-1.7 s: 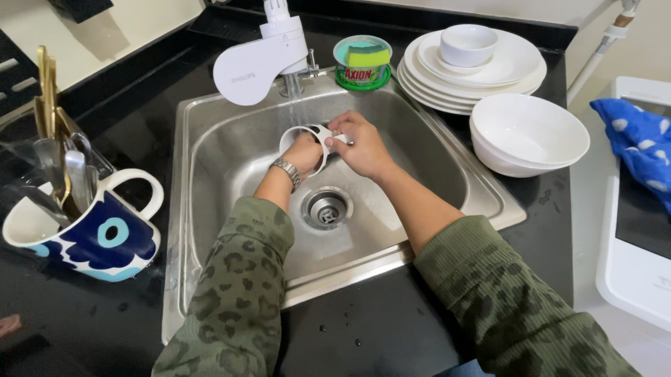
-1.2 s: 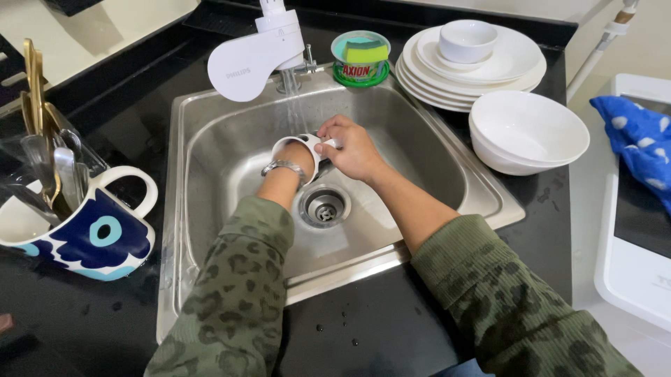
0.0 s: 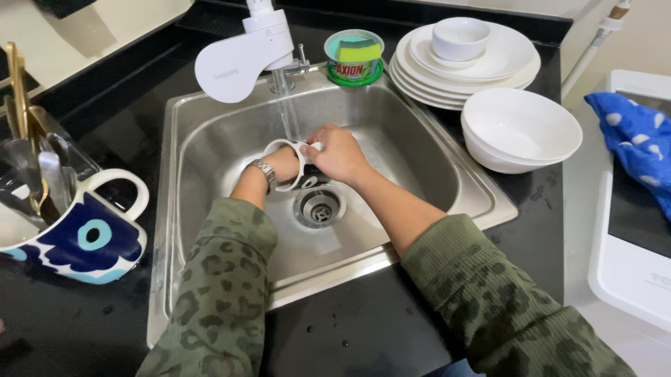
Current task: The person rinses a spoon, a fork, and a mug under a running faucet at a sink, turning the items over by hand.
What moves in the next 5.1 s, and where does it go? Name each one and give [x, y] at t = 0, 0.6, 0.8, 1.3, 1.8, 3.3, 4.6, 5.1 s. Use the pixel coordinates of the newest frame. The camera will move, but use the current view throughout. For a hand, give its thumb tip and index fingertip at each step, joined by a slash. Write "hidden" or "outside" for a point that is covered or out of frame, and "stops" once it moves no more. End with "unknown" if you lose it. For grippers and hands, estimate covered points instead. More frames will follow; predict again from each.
black and white floral mug: [301, 167] [318, 166] [318, 161] [298, 146] [295, 149] [315, 111] [304, 111] [313, 110]
left hand: [324, 168]/[325, 162] [325, 159]/[331, 160] [328, 129]/[328, 130] [307, 118]/[280, 93] [293, 112]/[280, 99] [283, 102]/[288, 110] [269, 117]/[267, 127] [292, 124]/[287, 123]
right hand: [298, 150]/[306, 151] [317, 141]/[325, 148] [328, 132]/[337, 144] [312, 126]/[318, 145] [308, 134]/[313, 153] [351, 107]/[346, 129] [339, 108]/[328, 130] [349, 105]/[340, 126]

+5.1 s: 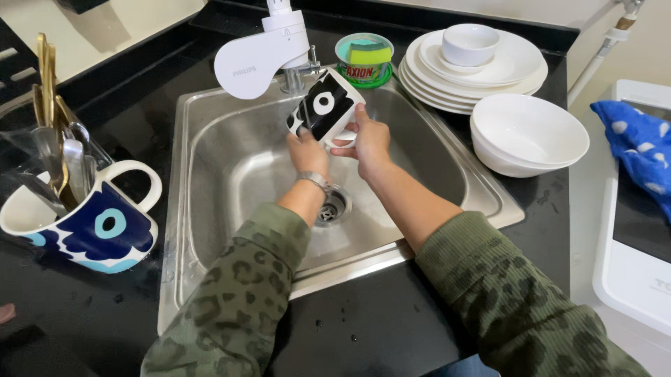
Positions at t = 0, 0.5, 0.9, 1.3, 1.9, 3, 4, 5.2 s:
black and white floral mug: [324, 108] [320, 119] [307, 141] [303, 148] [307, 150] [317, 117] [319, 118] [309, 124]
left hand: [302, 121]/[297, 121] [322, 120]/[289, 108] [320, 120]/[290, 115] [313, 109]/[296, 119] [288, 107]/[292, 127] [332, 120]/[300, 84] [308, 112]/[302, 97] [319, 124]/[285, 106]
right hand: [360, 105]/[349, 125] [346, 113]/[338, 138] [327, 126]/[333, 149] [332, 126]/[336, 146] [333, 126]/[338, 150] [346, 112]/[343, 136] [361, 115]/[353, 133] [343, 145]/[343, 163]

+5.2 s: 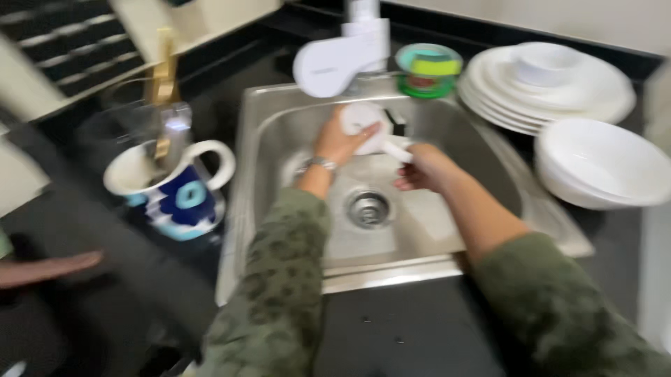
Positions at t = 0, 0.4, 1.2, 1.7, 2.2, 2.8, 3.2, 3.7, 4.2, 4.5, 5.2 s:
black and white floral mug: [372, 128] [374, 127] [371, 127] [383, 124] [381, 123] [380, 126] [378, 124] [359, 133] [366, 137] [364, 123] [371, 118]
left hand: [386, 129]/[353, 109] [353, 102]/[352, 105] [347, 107]/[355, 113] [381, 118]/[366, 97] [373, 117]/[364, 104] [369, 124]/[365, 111] [363, 109]/[359, 111] [341, 111]/[337, 121] [344, 103]/[339, 113] [388, 123]/[344, 96] [394, 122]/[353, 92]
right hand: [400, 153]/[397, 170] [401, 153]/[398, 170] [402, 156]/[397, 171] [410, 147]/[402, 162] [413, 147]/[406, 160] [414, 150]/[407, 165] [409, 148]/[401, 161] [376, 148]/[380, 159] [374, 149]/[381, 154] [373, 148]/[378, 164] [390, 136]/[394, 159]

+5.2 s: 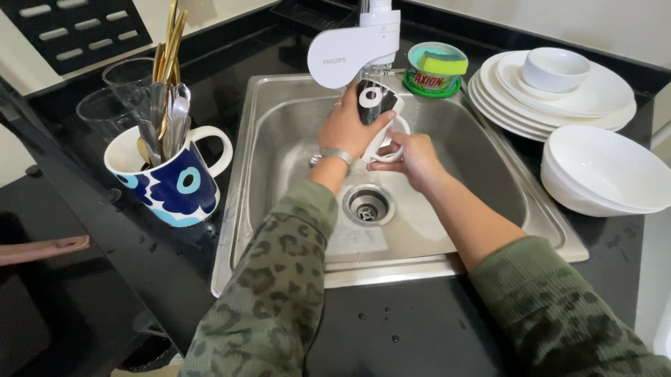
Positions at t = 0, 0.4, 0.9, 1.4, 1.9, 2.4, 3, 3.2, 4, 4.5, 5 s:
black and white floral mug: [373, 113] [373, 133] [373, 157] [376, 153] [383, 183] [366, 156] [376, 150] [370, 150] [362, 133] [379, 133] [375, 139]
left hand: [397, 118]/[356, 85] [389, 105]/[369, 107] [389, 124]/[383, 116] [384, 125]/[400, 112] [384, 159]/[396, 147] [355, 133]/[356, 120] [360, 153]/[365, 127] [368, 129]/[356, 128] [345, 146]/[337, 136] [365, 132]/[357, 150] [383, 124]/[387, 128]
right hand: [391, 133]/[394, 156] [402, 131]/[409, 157] [390, 143]/[398, 156] [387, 141]/[395, 150] [381, 160]/[388, 164] [390, 126]/[391, 120] [370, 166]/[374, 158] [369, 172]/[367, 161] [349, 175]/[356, 172] [387, 139]/[402, 138] [379, 143]/[387, 143]

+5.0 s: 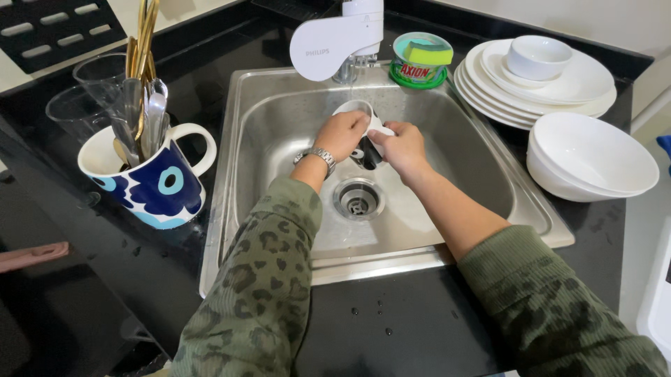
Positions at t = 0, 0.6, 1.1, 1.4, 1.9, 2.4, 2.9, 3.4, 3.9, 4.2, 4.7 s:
black and white floral mug: [362, 133] [373, 122] [356, 142] [361, 139] [361, 140] [353, 145] [361, 134] [347, 147] [361, 116] [365, 100] [366, 115]
left hand: [369, 118]/[374, 122] [387, 115]/[387, 124] [349, 129]/[340, 119] [353, 120]/[346, 122] [362, 115]/[357, 112] [366, 147]/[372, 149] [369, 127]/[374, 124] [311, 111]/[311, 111] [344, 170]/[341, 166] [356, 173]/[354, 164] [361, 147]/[344, 115]
right hand: [366, 137]/[375, 137] [378, 122]/[390, 126] [376, 140]/[387, 152] [386, 140]/[398, 151] [379, 140]/[390, 151] [365, 146]/[375, 150] [371, 130]/[378, 137] [366, 137]/[369, 146] [368, 132]/[382, 130] [360, 133]/[379, 130] [386, 112]/[390, 115]

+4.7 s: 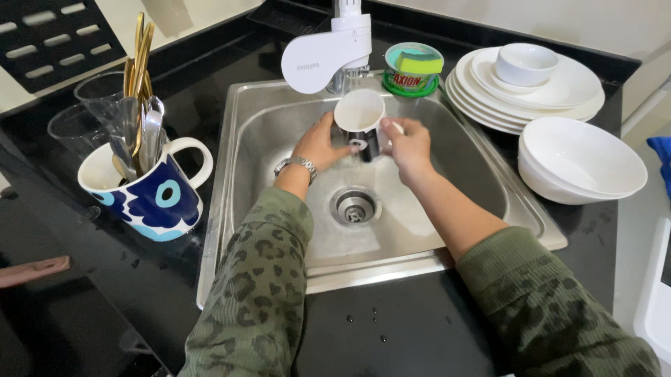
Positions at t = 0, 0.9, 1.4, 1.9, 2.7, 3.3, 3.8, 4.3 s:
black and white floral mug: [360, 125] [343, 161] [343, 155] [346, 142] [349, 134] [341, 146] stops
left hand: [356, 155]/[339, 125] [355, 156]/[332, 133] [327, 120]/[330, 118] [364, 164]/[332, 104] [354, 175]/[336, 106] [352, 175]/[328, 115] [352, 164]/[327, 114] [352, 146]/[323, 109]
right hand: [379, 121]/[384, 124] [366, 142]/[373, 159] [371, 132]/[375, 151] [375, 128]/[377, 148] [363, 137]/[368, 149] [361, 138]/[365, 158] [363, 133]/[364, 155] [361, 140]/[366, 154]

